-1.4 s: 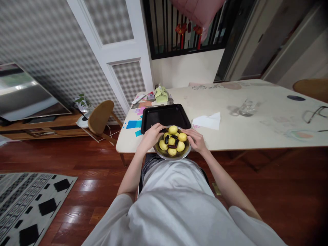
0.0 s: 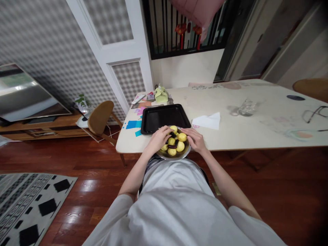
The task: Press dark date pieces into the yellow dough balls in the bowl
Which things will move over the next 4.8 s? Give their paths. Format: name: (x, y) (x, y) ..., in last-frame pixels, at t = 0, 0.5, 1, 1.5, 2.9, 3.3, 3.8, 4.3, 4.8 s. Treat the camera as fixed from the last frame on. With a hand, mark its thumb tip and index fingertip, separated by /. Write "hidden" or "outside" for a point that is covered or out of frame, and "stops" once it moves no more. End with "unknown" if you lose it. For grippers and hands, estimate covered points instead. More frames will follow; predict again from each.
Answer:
left hand: (170, 135)/(175, 133) (170, 133)/(173, 127) (152, 127)/(156, 123) (154, 132)/(154, 128) (149, 131)/(152, 131) (150, 132)/(153, 133) (151, 129)/(155, 131) (172, 134)/(177, 134) (177, 140)/(181, 135)
right hand: (187, 137)/(180, 131) (186, 134)/(184, 121) (186, 134)/(183, 122) unknown

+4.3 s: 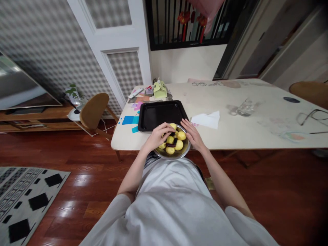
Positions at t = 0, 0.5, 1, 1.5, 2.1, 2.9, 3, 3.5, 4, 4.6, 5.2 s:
left hand: (171, 132)/(176, 132) (175, 138)/(180, 134) (155, 125)/(158, 122) (148, 128)/(148, 128) (144, 128)/(149, 127) (166, 130)/(171, 129) (170, 133)/(174, 130) (176, 140)/(181, 136) (167, 136)/(175, 132) (167, 138)/(174, 134) (166, 136)/(170, 130)

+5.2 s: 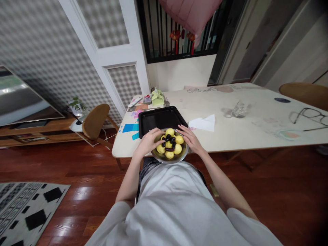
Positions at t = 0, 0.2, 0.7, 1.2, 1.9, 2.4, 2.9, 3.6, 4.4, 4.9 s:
long dark reddish date: (169, 150) (169, 150) (169, 150) hidden hidden (170, 148) (172, 152) (175, 157) stops
dark date piece: hidden hidden hidden hidden hidden hidden (169, 144) (145, 147) (145, 147) hidden
left hand: (165, 141)/(168, 135) (169, 149)/(171, 137) (172, 156)/(175, 136) (175, 149)/(175, 139) (174, 146)/(175, 139) (174, 150)/(177, 144) (174, 144)/(175, 145) (151, 123)/(151, 124) (150, 134)/(152, 130) (153, 167)/(153, 162)

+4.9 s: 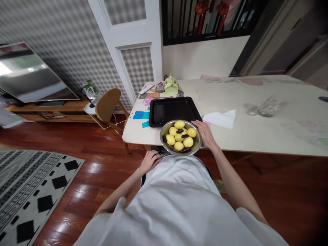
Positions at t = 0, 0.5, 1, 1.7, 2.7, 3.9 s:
dark date piece: (180, 131) (180, 131) (180, 131) (180, 131) (161, 119) hidden
dark date piece: (185, 136) (185, 136) (185, 136) (185, 136) (161, 119) hidden
left hand: (160, 157)/(161, 152) (159, 160)/(160, 158) (156, 120)/(155, 119) (187, 138)/(184, 130) (164, 120)/(164, 118) (166, 143)/(165, 138)

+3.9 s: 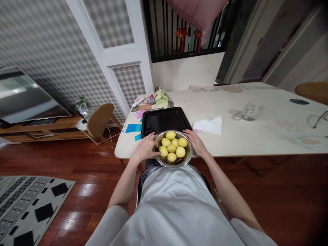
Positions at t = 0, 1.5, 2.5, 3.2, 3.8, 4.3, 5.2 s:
left hand: (160, 155)/(158, 149) (172, 161)/(178, 155) (171, 160)/(184, 160) (154, 134)/(152, 128) (150, 132)/(148, 128) (150, 131)/(149, 128) (170, 140)/(176, 132)

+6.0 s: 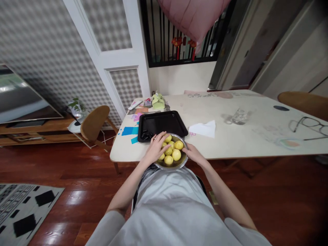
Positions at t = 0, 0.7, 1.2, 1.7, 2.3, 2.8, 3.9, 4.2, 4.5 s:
stainless steel bowl: (169, 152) (170, 117) (171, 117) (171, 117) (183, 137) (170, 156) stops
yellow dough ball: (161, 156) (161, 156) (161, 156) (161, 156) (161, 156) (161, 156) (150, 129) (151, 126) (153, 130)
left hand: (169, 145)/(172, 136) (176, 123)/(162, 111) (172, 122)/(161, 116) (173, 123)/(164, 116) (163, 123)/(162, 118) (152, 126)/(153, 122) (152, 130)/(153, 125) (154, 127)/(152, 123) (156, 130)/(155, 124)
right hand: (181, 148)/(178, 147) (179, 114)/(178, 108) (177, 116)/(174, 107) (177, 121)/(171, 114) (196, 128)/(192, 123) (178, 143)/(175, 139) (182, 143)/(177, 135) stops

